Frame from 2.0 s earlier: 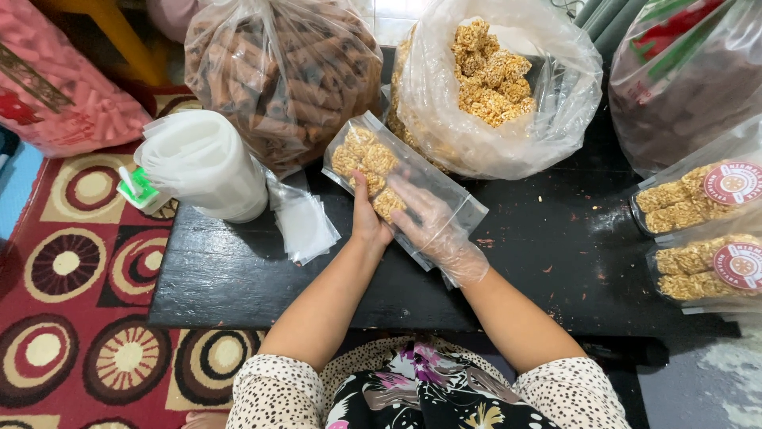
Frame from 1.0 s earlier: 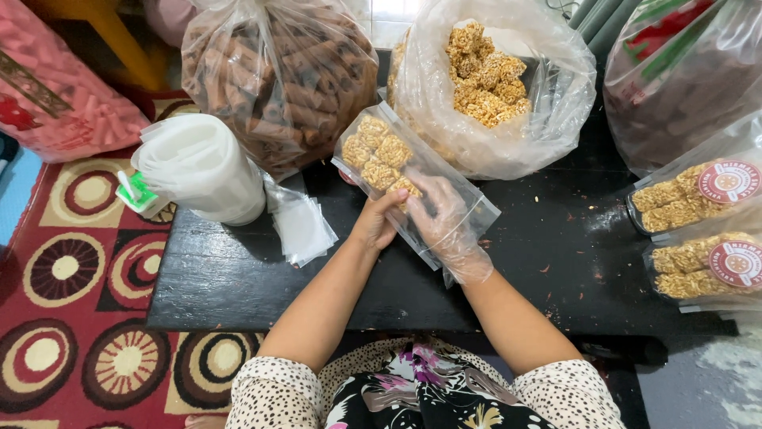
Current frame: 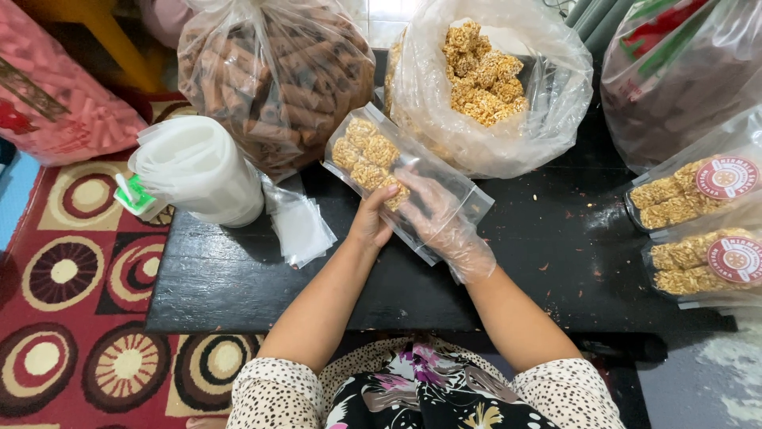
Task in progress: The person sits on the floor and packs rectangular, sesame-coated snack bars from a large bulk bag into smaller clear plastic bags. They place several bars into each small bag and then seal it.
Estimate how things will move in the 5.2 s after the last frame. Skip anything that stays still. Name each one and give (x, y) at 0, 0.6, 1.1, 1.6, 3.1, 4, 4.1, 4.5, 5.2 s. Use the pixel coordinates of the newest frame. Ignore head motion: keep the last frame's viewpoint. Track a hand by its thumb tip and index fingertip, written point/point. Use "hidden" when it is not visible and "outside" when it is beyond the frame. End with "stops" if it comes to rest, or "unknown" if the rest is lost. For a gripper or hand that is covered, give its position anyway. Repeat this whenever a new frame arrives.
left hand: (402, 186)/(395, 170) (390, 184)/(394, 162) stops
right hand: (400, 205)/(396, 174) (422, 216)/(407, 193) (526, 130)/(521, 118) (441, 108)/(441, 96) (462, 107)/(479, 90) (454, 55)/(470, 51) (455, 56)/(471, 48) (451, 56)/(472, 48) (459, 58)/(462, 30)

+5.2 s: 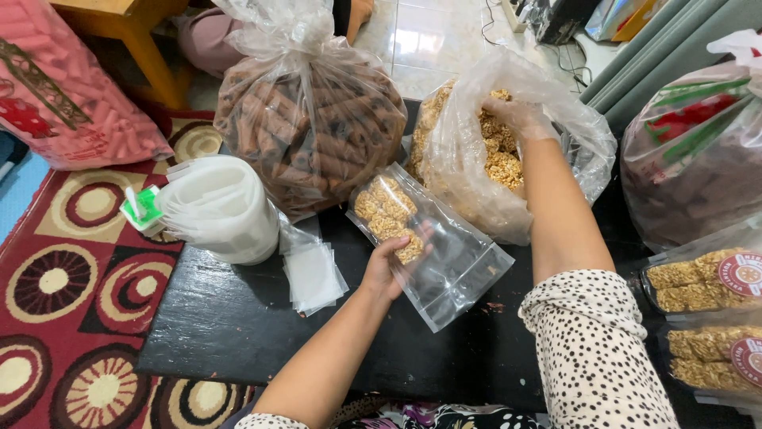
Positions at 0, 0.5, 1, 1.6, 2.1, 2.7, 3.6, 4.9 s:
sesame snack bar: hidden hidden hidden (542, 176) (562, 187) (555, 186) (499, 308) (452, 250)
right hand: (487, 120)/(493, 95) (491, 124)/(502, 128) (506, 169)/(527, 148) (530, 192)/(540, 167) (578, 173)/(562, 159) (543, 200)/(564, 166) (494, 312)/(501, 286) (448, 263)/(452, 243)

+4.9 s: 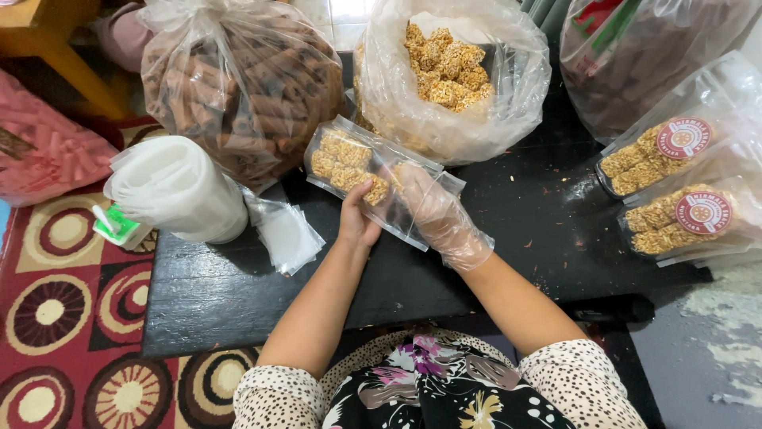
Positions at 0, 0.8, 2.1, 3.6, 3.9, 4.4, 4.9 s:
sesame snack bar: (400, 178) (398, 167) (383, 160) stops
right hand: (401, 191)/(398, 170) (400, 183)/(404, 159) (401, 201)/(385, 177) (472, 61)/(460, 53) (459, 79)/(451, 82) (470, 100)/(425, 66) (448, 110)/(434, 80)

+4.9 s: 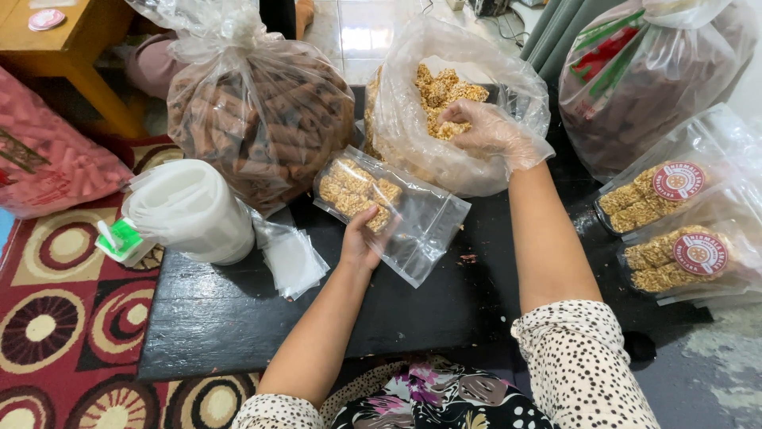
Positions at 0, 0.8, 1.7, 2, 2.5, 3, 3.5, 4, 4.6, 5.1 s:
sesame snack bar: (375, 217) (371, 218) (373, 219) (373, 218) (374, 218) (374, 218) (379, 218) (384, 219) (389, 221) (391, 222)
sesame snack bar: (386, 192) (385, 193) (386, 194) (386, 193) (387, 192) (387, 192) (389, 192) (394, 192) (400, 195) (401, 193)
sesame snack bar: (452, 127) (486, 126) (482, 147) (483, 148) (525, 148) (468, 256) (439, 238) (423, 215) (421, 206) (416, 203)
left hand: (374, 211)/(372, 209) (372, 213)/(372, 207) (371, 213)/(371, 205) (372, 213)/(372, 205) (371, 214)/(372, 206) (371, 211)/(376, 205) (378, 213)/(375, 211) (385, 215)/(384, 209) (394, 217)/(390, 207) (397, 217)/(390, 202)
right hand: (454, 144)/(442, 116) (468, 143)/(496, 99) (487, 136)/(485, 130) (487, 138)/(482, 130) (539, 142)/(527, 126) (470, 261)/(454, 241) (433, 256)/(436, 216) (412, 231)/(430, 197) (412, 221)/(431, 196) (406, 219)/(427, 193)

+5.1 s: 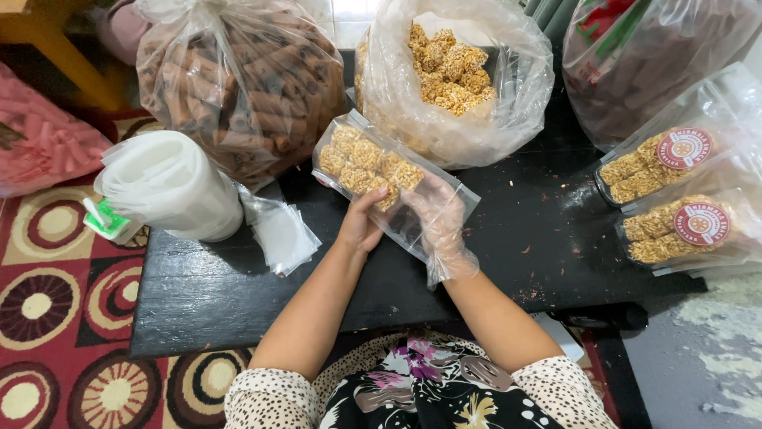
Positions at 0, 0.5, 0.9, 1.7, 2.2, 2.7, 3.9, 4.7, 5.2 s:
clear plastic zip pouch: (394, 187) (395, 186) (395, 185) (391, 186) (392, 187) (389, 187) (395, 182) (425, 178) (422, 174)
sesame snack bar: (382, 195) (383, 194) (383, 194) (376, 194) (376, 195) (371, 195) (371, 188) (409, 197) (408, 198)
sesame snack bar: (393, 166) (393, 165) (391, 164) (383, 164) (382, 162) (379, 162) (390, 161) (435, 193) (434, 199)
sesame snack bar: (407, 175) (405, 174) (402, 177) (391, 170) (389, 168) (387, 168) (396, 166) (439, 191) (436, 199)
left hand: (389, 191)/(381, 175) (392, 193)/(382, 173) (389, 194)/(376, 172) (386, 189)/(375, 174) (386, 190)/(376, 177) (367, 176)/(373, 173) (330, 161)/(373, 160) (413, 225)/(394, 171) (413, 221)/(394, 168)
right hand: (396, 193)/(419, 165) (393, 192)/(416, 166) (406, 191)/(422, 178) (395, 198)/(398, 184) (391, 202)/(386, 188) (386, 209)/(381, 203) (417, 207)/(406, 197) (458, 164)/(447, 161) (422, 185)/(387, 170)

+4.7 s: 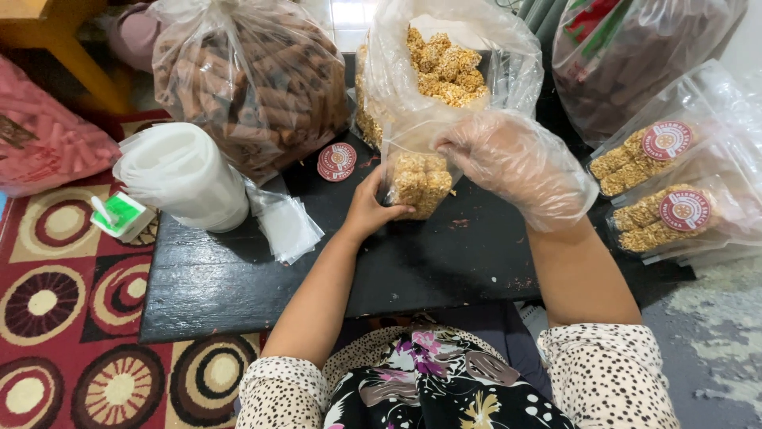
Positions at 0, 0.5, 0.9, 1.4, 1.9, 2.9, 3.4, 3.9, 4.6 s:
right hand: (456, 147)/(446, 145) (423, 167)/(389, 155) (436, 174)/(416, 173) (453, 54)/(456, 47) (443, 108)/(430, 92) (480, 102)/(476, 106) (474, 63)/(469, 54) (469, 63)/(463, 57) (466, 61)/(454, 55)

